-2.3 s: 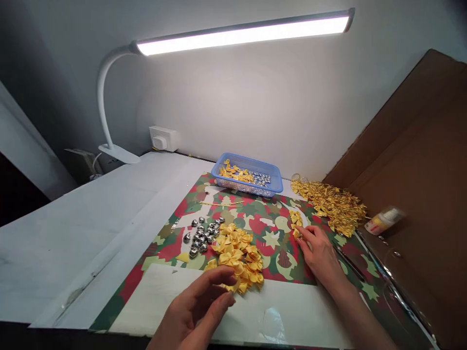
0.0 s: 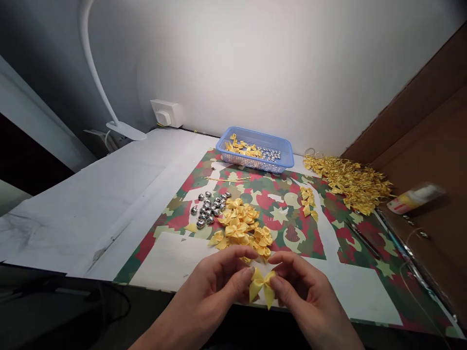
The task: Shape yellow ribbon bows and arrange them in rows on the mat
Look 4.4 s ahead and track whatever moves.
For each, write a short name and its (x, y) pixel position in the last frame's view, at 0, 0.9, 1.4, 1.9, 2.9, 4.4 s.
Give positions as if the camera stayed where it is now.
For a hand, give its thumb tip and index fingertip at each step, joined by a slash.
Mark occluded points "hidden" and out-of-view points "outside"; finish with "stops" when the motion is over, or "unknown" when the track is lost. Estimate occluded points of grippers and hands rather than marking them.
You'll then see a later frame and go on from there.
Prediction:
yellow ribbon bow: (262, 285) (290, 184) stops
yellow ribbon bow: hidden hidden hidden (267, 231) (256, 254) (257, 300)
right hand: (272, 274)/(264, 265) (292, 177)/(293, 174) (267, 223)/(263, 227) (277, 225)/(276, 234) (263, 257)/(258, 269) (265, 293)/(257, 282)

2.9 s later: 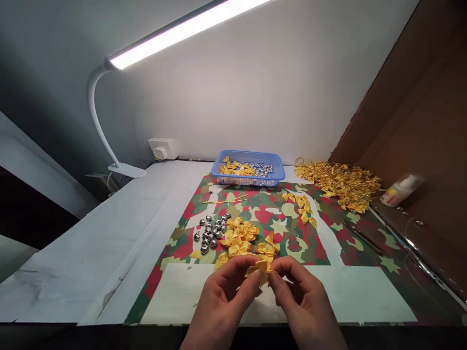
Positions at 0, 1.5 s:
yellow ribbon bow: (261, 269) (267, 316)
left hand: (264, 268)/(262, 263) (267, 305)/(270, 301)
right hand: (268, 271)/(266, 285) (274, 307)/(266, 298)

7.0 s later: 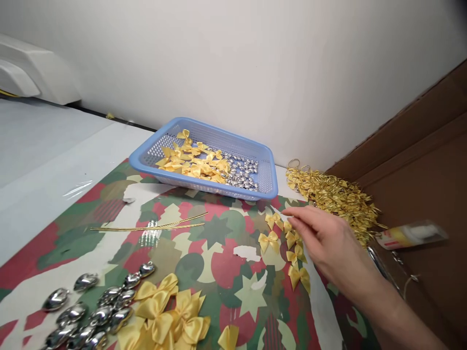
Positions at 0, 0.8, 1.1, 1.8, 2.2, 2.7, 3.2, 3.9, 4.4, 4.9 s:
right hand: (291, 222)/(279, 221) (278, 237)/(274, 242) (317, 236)/(308, 237) outside outside outside unknown

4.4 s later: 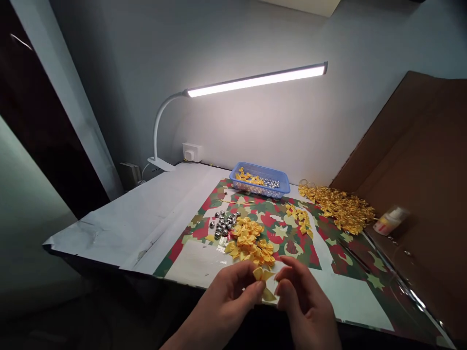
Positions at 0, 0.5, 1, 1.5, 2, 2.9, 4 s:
yellow ribbon bow: (263, 283) (276, 257) (283, 264) (282, 268) (279, 264) (275, 281) (272, 275)
left hand: (272, 277)/(270, 291) (280, 259)/(280, 275) (282, 261)/(286, 264) (278, 266)/(283, 262) (283, 269)/(283, 263) (271, 286)/(271, 290) (272, 284)/(265, 278)
right hand: (277, 275)/(276, 260) (286, 250)/(280, 254) (291, 260)/(290, 256) (298, 260)/(292, 255) (285, 261)/(282, 263) (280, 279)/(279, 288) (276, 271)/(277, 283)

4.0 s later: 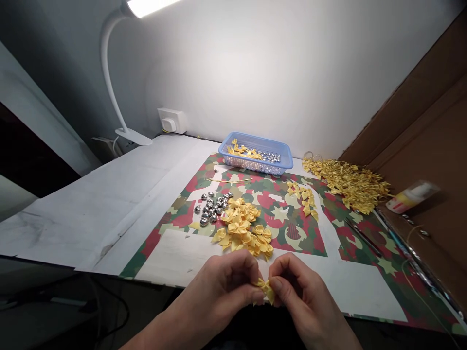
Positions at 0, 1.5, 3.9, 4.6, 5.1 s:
yellow ribbon bow: (266, 290) (266, 280) (290, 200) stops
yellow ribbon bow: hidden hidden (262, 231) (260, 291) (257, 297)
left hand: (266, 295)/(257, 289) (269, 263)/(260, 284) (245, 262)/(249, 269) (261, 270)/(252, 269) (257, 269)/(258, 272)
right hand: (272, 274)/(273, 287) (272, 270)/(270, 287) (270, 231)/(271, 240) (270, 280)/(258, 269) (262, 286)/(257, 299)

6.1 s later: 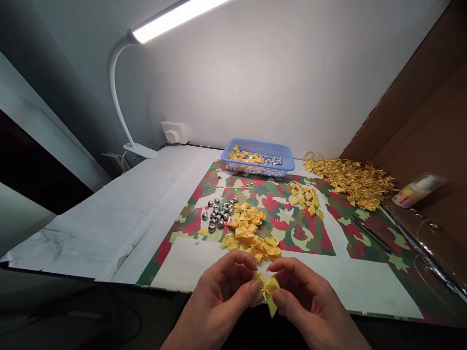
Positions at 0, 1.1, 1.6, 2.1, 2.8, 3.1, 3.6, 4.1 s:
left hand: (265, 279)/(260, 281) (265, 291)/(261, 306) (267, 306)/(262, 309) (270, 293)/(266, 279) (266, 291)/(266, 301) (275, 291)/(270, 297) (277, 301)/(268, 305) (272, 279)/(269, 298)
right hand: (273, 285)/(264, 276) (270, 294)/(260, 294) (271, 311)/(266, 301) (269, 297)/(267, 283) (270, 286)/(264, 295) (267, 275)/(266, 285) (266, 270)/(272, 298) (266, 280)/(271, 304)

